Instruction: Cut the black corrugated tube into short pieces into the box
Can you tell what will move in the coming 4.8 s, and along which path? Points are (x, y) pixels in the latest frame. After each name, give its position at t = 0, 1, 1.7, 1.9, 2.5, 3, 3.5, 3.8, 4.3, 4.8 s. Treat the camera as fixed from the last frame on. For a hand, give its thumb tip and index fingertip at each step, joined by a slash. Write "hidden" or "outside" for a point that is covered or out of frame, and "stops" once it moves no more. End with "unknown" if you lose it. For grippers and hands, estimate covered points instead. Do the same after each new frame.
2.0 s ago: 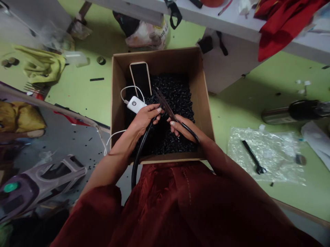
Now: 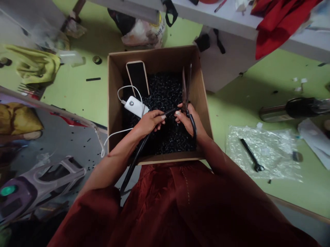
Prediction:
large black-handled scissors: (186, 106) (173, 115) (175, 115) (174, 115) (174, 116) (179, 111) (177, 112) (175, 112) (173, 114) (171, 116)
left hand: (165, 117)/(165, 119) (158, 108)/(161, 104) (159, 110)/(163, 107) (159, 110)/(163, 107) (158, 110)/(161, 108) (157, 105)/(160, 107) (156, 104)/(158, 106) (156, 108)/(154, 106) (155, 104)/(156, 106) (157, 106)/(158, 107)
right hand: (176, 113)/(177, 107) (165, 126)/(168, 115) (170, 123)/(170, 120) (173, 124)/(171, 120) (174, 123)/(172, 123) (174, 118)/(173, 116) (171, 120)/(171, 115) (169, 122)/(170, 114) (168, 124)/(168, 115) (167, 126)/(168, 117)

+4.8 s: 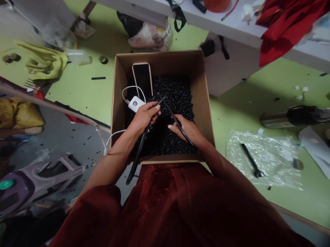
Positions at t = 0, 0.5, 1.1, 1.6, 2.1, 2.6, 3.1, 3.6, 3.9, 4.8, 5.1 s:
black corrugated tube: (142, 141) (142, 142) (141, 144) (142, 144) (142, 146) (143, 144) (147, 146) (150, 145) (148, 144) (141, 140) (141, 141)
large black-handled scissors: (174, 117) (174, 117) (175, 117) (175, 118) (176, 119) (184, 113) (188, 107) (193, 108) (192, 108) (174, 117) (174, 117)
left hand: (161, 107)/(162, 107) (162, 108)/(163, 108) (163, 112)/(165, 115) (163, 112)/(167, 113) (163, 112)/(166, 112) (166, 112)/(168, 109) (176, 120)/(180, 117) (175, 126)/(173, 126) (174, 124)/(173, 127) (160, 106)/(159, 111) (160, 108)/(162, 110)
right hand: (170, 126)/(171, 118) (170, 126)/(170, 120) (170, 126)/(171, 119) (176, 126)/(173, 122) (177, 126)/(173, 124) (175, 119)/(177, 115) (176, 118)/(179, 110) (179, 113)/(184, 109) (181, 111)/(183, 108) (170, 127)/(172, 118) (170, 127)/(172, 118)

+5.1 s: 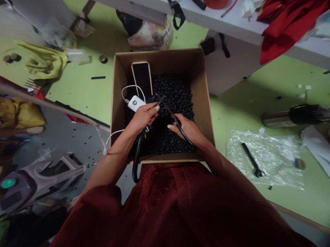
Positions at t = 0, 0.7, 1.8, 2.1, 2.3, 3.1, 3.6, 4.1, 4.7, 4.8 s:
large black-handled scissors: (174, 117) (175, 117) (175, 117) (177, 114) (173, 117) (177, 114) (178, 114) stops
left hand: (160, 107)/(162, 109) (161, 112)/(165, 111) (161, 112)/(163, 114) (161, 106)/(163, 109) (161, 105)/(163, 107) (160, 107)/(163, 103) (159, 105)/(161, 99) (162, 106)/(165, 105) stops
right hand: (169, 127)/(171, 117) (170, 127)/(172, 117) (176, 125)/(174, 121) (174, 122)/(174, 119) (171, 125)/(170, 121) (175, 122)/(175, 118) stops

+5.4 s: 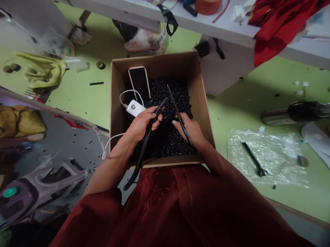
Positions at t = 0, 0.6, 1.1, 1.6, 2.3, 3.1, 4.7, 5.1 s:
black corrugated tube: (146, 139) (149, 141) (146, 144) (144, 142) (143, 146) (147, 149) (151, 148) (138, 172)
large black-handled scissors: (178, 115) (180, 115) (178, 115) (178, 115) (174, 115) (184, 102) (180, 108) (181, 108)
left hand: (156, 117)/(164, 109) (162, 115)/(162, 102) (158, 112)/(159, 105) (154, 106)/(159, 107) (154, 107)/(157, 108) (166, 122)/(169, 124) unknown
right hand: (175, 122)/(175, 117) (175, 121)/(177, 112) (174, 121)/(177, 112) (173, 122)/(175, 113) (171, 125)/(171, 117) (169, 114)/(175, 106) (171, 119)/(173, 112) (172, 118)/(174, 112)

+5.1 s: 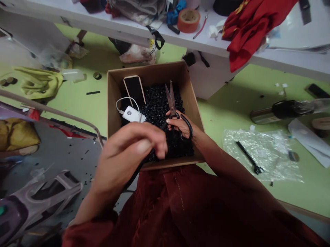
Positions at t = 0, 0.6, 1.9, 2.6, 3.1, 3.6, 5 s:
black corrugated tube: (135, 175) (147, 152) (133, 154) (133, 155) (133, 155) (133, 156) (135, 147)
large black-handled scissors: (174, 111) (178, 109) (165, 118) (165, 119) (165, 120) (165, 120) (169, 114)
left hand: (154, 135)/(165, 135) (166, 124)/(167, 126) (147, 112)/(150, 109) (150, 114)/(153, 108) (151, 114)/(154, 109) (150, 114)/(153, 109) (148, 116)/(152, 108)
right hand: (166, 121)/(167, 115) (167, 118)/(169, 111) (161, 129)/(161, 122) (160, 131)/(160, 123) (165, 128)/(163, 126) (168, 128)/(164, 127) (165, 123)/(167, 119)

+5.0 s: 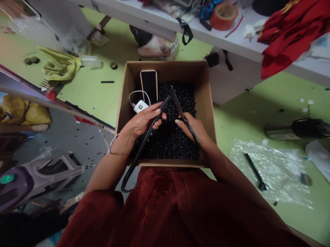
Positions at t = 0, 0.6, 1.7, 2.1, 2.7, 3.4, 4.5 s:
black corrugated tube: (144, 141) (142, 142) (141, 144) (141, 145) (141, 145) (140, 146) (144, 140)
large black-handled scissors: (182, 114) (180, 116) (177, 119) (177, 120) (177, 119) (177, 120) (184, 115)
left hand: (162, 112)/(167, 104) (159, 106)/(161, 106) (162, 110)/(168, 107) (163, 110)/(168, 108) (163, 110)/(167, 108) (162, 110)/(166, 111) (161, 108)/(166, 108)
right hand: (177, 122)/(178, 119) (174, 125)/(175, 120) (171, 130)/(172, 122) (173, 126)/(172, 123) (176, 126)/(174, 125) (177, 127)/(175, 126) (179, 120)/(179, 118)

